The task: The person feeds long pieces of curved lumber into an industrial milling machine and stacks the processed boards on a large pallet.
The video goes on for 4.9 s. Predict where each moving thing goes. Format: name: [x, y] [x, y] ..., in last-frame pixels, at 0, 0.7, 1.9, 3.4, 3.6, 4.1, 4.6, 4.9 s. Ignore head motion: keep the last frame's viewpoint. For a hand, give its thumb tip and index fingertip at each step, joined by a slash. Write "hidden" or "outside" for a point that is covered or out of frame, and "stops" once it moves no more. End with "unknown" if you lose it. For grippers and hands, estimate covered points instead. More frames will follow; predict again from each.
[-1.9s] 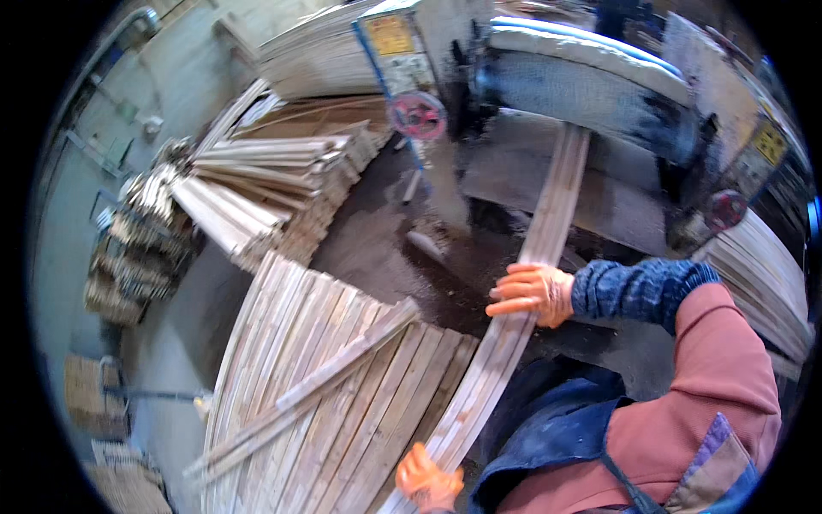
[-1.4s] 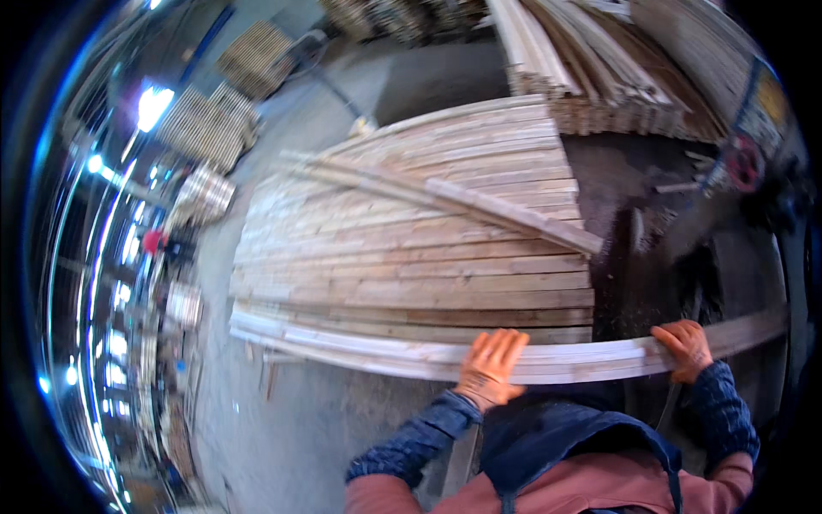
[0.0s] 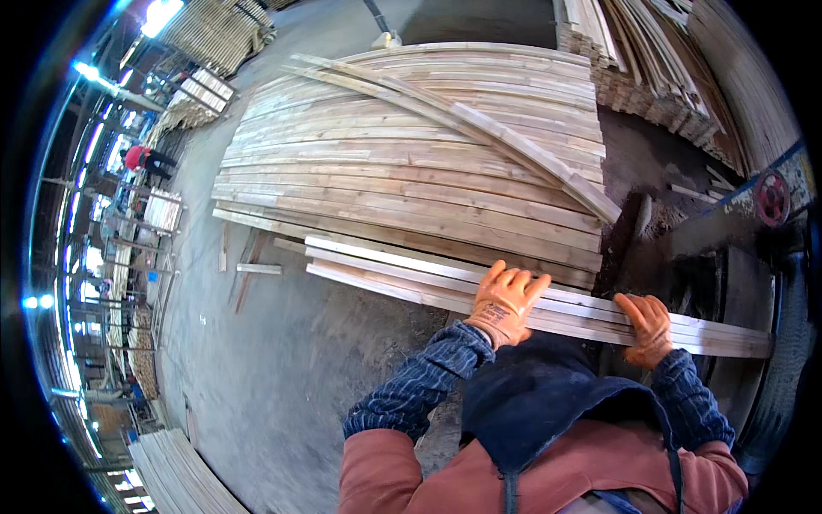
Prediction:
bundle of long wooden slats: [565, 312] [619, 338] [732, 353] hidden hidden hidden hidden hidden
bundle of long wooden slats: hidden [412, 236] [482, 240] [403, 239] [465, 285] [590, 326] [646, 320] [639, 328]
left hand: [523, 328]/[540, 275] [496, 337]/[515, 287] [417, 225]/[425, 241] [386, 275]/[396, 241] [378, 292]/[399, 262] [425, 258]/[433, 254] [529, 280]/[547, 256] [562, 331]/[588, 287]
right hand: [637, 345]/[626, 296] [652, 362]/[648, 310] [590, 275]/[607, 271] [567, 339]/[561, 304] [589, 357]/[579, 308] [623, 362]/[621, 306] [660, 351]/[683, 301] [644, 345]/[651, 298]

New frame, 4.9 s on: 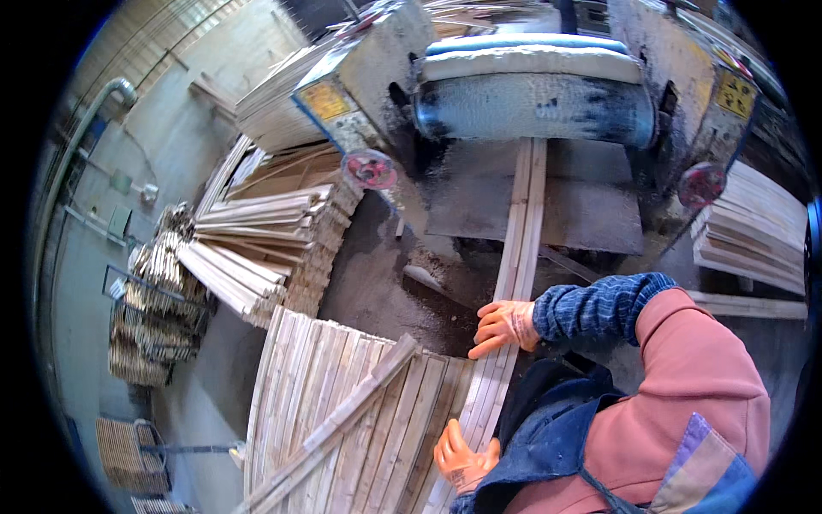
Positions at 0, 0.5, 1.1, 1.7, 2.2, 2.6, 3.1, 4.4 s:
bundle of long wooden slats: [492, 375] [478, 412] [479, 451] [482, 469] [478, 442] [494, 415] [507, 349] hidden
bundle of long wooden slats: hidden hidden hidden hidden hidden outside outside [392, 464]
left hand: [490, 444]/[449, 427] outside [498, 463]/[450, 448] outside/[443, 512] [484, 493]/[433, 486] outside/[437, 508] [504, 458]/[462, 444] [396, 496]/[416, 489]
right hand: [517, 346]/[465, 361] [537, 291]/[482, 290] [521, 392]/[475, 415] [536, 355]/[480, 361] [521, 386]/[463, 406] [539, 334]/[478, 351] [537, 403]/[479, 424] [447, 338]/[456, 343]

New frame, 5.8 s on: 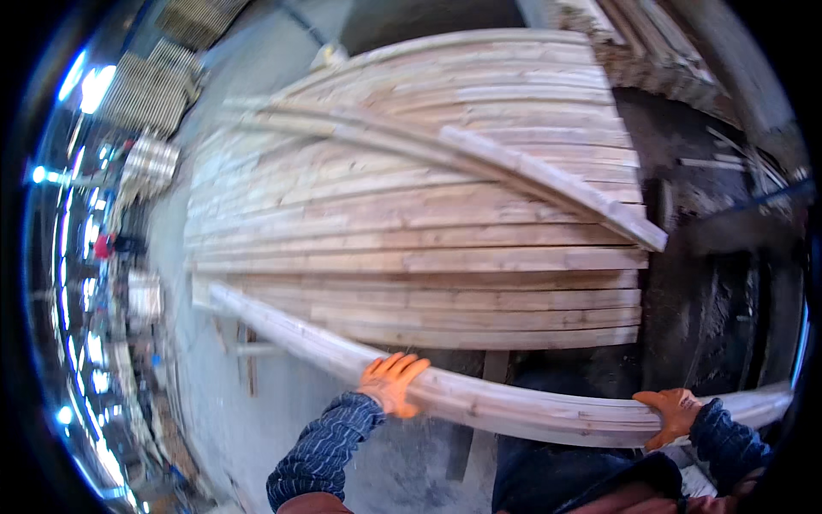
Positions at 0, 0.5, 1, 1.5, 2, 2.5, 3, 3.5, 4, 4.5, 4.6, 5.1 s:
bundle of long wooden slats: [462, 398] [648, 427] [722, 414] [728, 406] [734, 392] [727, 408] [641, 414] [664, 381] [711, 401] [768, 376] [768, 376] hidden
left hand: [419, 405]/[426, 359] [443, 407]/[453, 377] [558, 384]/[568, 366] [645, 417]/[670, 378] [557, 424]/[570, 385] [647, 431]/[671, 394] [582, 445]/[601, 411] [631, 431]/[655, 386] [618, 455]/[643, 413] [566, 355]/[560, 341] [513, 343]/[518, 338] [430, 254]/[440, 272]
right hand: [642, 450]/[637, 395] [677, 435]/[679, 396] [722, 403]/[749, 371] [707, 388]/[718, 364] [737, 373]/[756, 339] [667, 415]/[677, 397] [723, 403]/[735, 368] [715, 403]/[725, 364] [745, 381]/[747, 347] [655, 299]/[658, 283] [643, 282]/[652, 274] [636, 254]/[640, 247]

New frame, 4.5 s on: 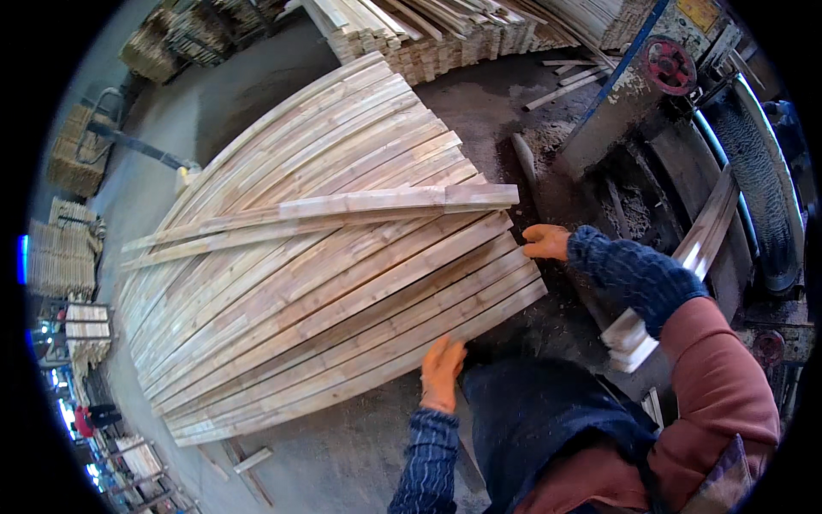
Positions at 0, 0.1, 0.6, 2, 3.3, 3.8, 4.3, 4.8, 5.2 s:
bundle of long wooden slats: [340, 306] [340, 306] [365, 290] [313, 418] [662, 312] [659, 308] [638, 291] [611, 340] [564, 362]
left hand: [454, 347]/[448, 337] [413, 357]/[420, 351] [321, 315]/[342, 325] [407, 435]/[403, 417] [476, 384]/[477, 374] [588, 364]/[595, 323] [469, 401]/[457, 380] [595, 376]/[592, 325] [479, 444]/[457, 408]
right hand: [527, 251]/[528, 234] [514, 241]/[525, 228] [506, 218]/[509, 210] [519, 397]/[495, 360] [668, 291]/[673, 253] [647, 298]/[635, 268] [677, 261]/[671, 219] [635, 332]/[608, 311] [679, 291]/[665, 257]

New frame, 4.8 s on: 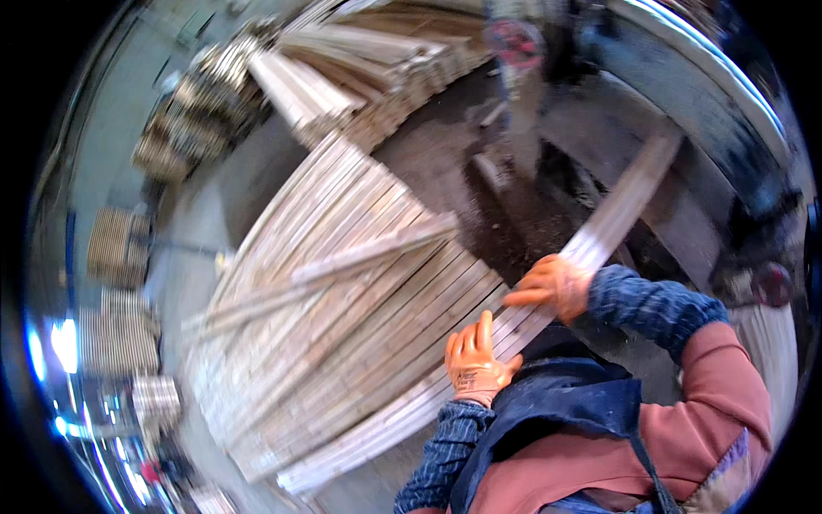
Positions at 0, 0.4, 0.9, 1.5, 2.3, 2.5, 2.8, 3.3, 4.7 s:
bundle of long wooden slats: [514, 328] [500, 345] [530, 307] [587, 274] [636, 196] hidden hidden hidden hidden
bundle of long wooden slats: hidden hidden [361, 408] [361, 408] [426, 369] [424, 380] [417, 380] [418, 380] [348, 435]
left hand: [513, 362]/[485, 318] [423, 425]/[393, 393] [466, 396]/[429, 354] [506, 388]/[477, 342] [396, 398]/[411, 395] [384, 397]/[400, 393] [385, 397]/[401, 389] [385, 397]/[400, 390] [440, 415]/[441, 405]
right hand: [560, 315]/[505, 302] [612, 260]/[561, 235] [593, 279]/[538, 253] [526, 267]/[504, 244] [515, 291]/[528, 271] [525, 289]/[525, 286] [522, 277]/[527, 283] [526, 284]/[530, 282] [367, 435]/[367, 418]

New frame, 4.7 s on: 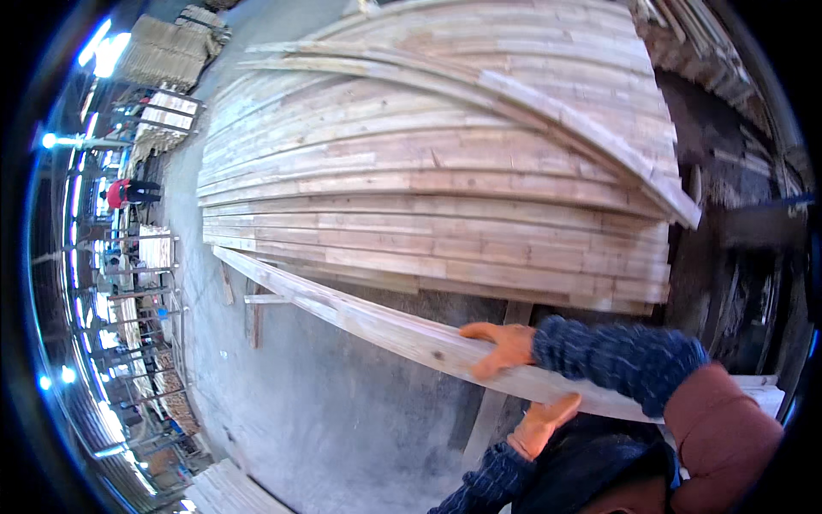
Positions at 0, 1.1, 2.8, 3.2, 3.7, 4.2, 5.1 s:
bundle of long wooden slats: [430, 344] [627, 381] [704, 372] [706, 364] [668, 408] [679, 423] [723, 404]
left hand: [575, 407]/[576, 391] [428, 356]/[427, 326] [649, 417]/[678, 388] [622, 380]/[653, 334] [668, 401]/[710, 354] [610, 420]/[639, 373] [628, 422]/[661, 372]
right hand: [480, 380]/[467, 332] [661, 429]/[659, 384] [741, 386]/[756, 356] [763, 379]/[782, 347] [733, 391]/[742, 355] [755, 391]/[772, 354] [738, 400]/[754, 366]

